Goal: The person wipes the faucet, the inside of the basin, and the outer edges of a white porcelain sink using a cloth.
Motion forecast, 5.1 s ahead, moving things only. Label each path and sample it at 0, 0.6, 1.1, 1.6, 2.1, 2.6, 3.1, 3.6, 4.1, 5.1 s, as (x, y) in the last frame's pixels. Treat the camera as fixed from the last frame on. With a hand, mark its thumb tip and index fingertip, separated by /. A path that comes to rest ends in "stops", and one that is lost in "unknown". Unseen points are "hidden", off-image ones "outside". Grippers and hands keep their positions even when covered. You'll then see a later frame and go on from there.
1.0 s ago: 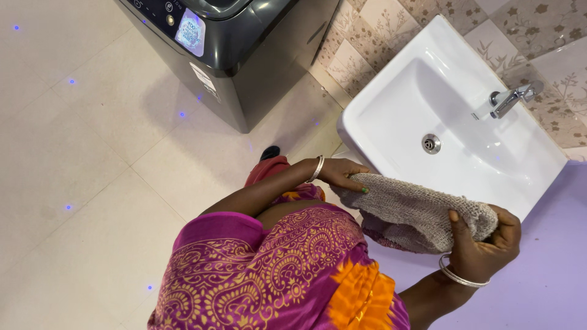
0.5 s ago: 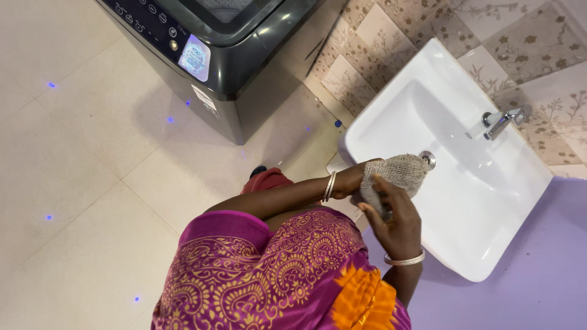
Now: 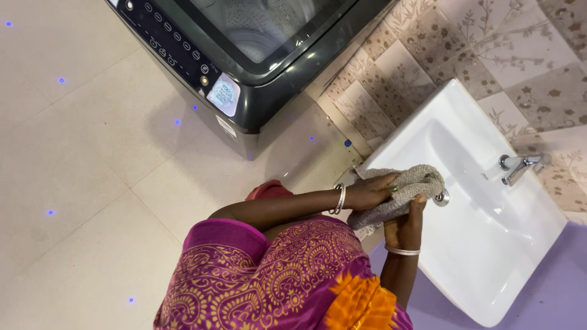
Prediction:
grey-beige knitted cloth: (406, 191) (368, 169) (398, 112) (386, 112) (357, 121) (392, 100) (379, 203) (405, 148) (476, 229) (415, 217)
left hand: (397, 189)/(408, 177) (353, 144)/(358, 136) (333, 132)/(339, 131) (310, 133)/(316, 130) (323, 129)/(326, 122) (319, 128)/(321, 122) (357, 150)/(360, 131) (383, 152)/(388, 132) stops
right hand: (422, 197)/(418, 181) (354, 175)/(378, 152) (381, 107)/(406, 89) (361, 111)/(370, 97) (336, 120)/(346, 106) (374, 94)/(385, 82) (376, 207)/(385, 198) (409, 143)/(428, 143) (460, 215)/(483, 212) (410, 215)/(419, 207)

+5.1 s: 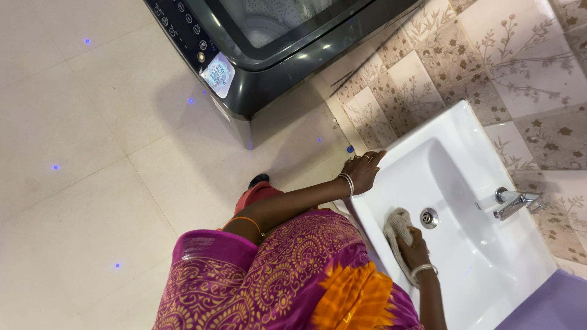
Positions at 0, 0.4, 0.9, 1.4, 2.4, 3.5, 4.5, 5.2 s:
grey-beige knitted cloth: (401, 238) (448, 260) (367, 200) (438, 276) (452, 261) (423, 287) (426, 291) (372, 205)
left hand: (375, 171)/(381, 151) (374, 171)/(380, 150) (364, 168)/(371, 147) (360, 168)/(368, 146) (360, 166)/(370, 147) (360, 164)/(369, 148) (368, 167)/(375, 147) (375, 153)/(381, 137)
right hand: (396, 237)/(408, 229) (426, 246)/(458, 246) (366, 205)/(377, 197) (411, 259)/(435, 256) (431, 251)/(451, 245) (407, 276)/(426, 276) (412, 282)/(427, 277) (374, 208)/(381, 194)

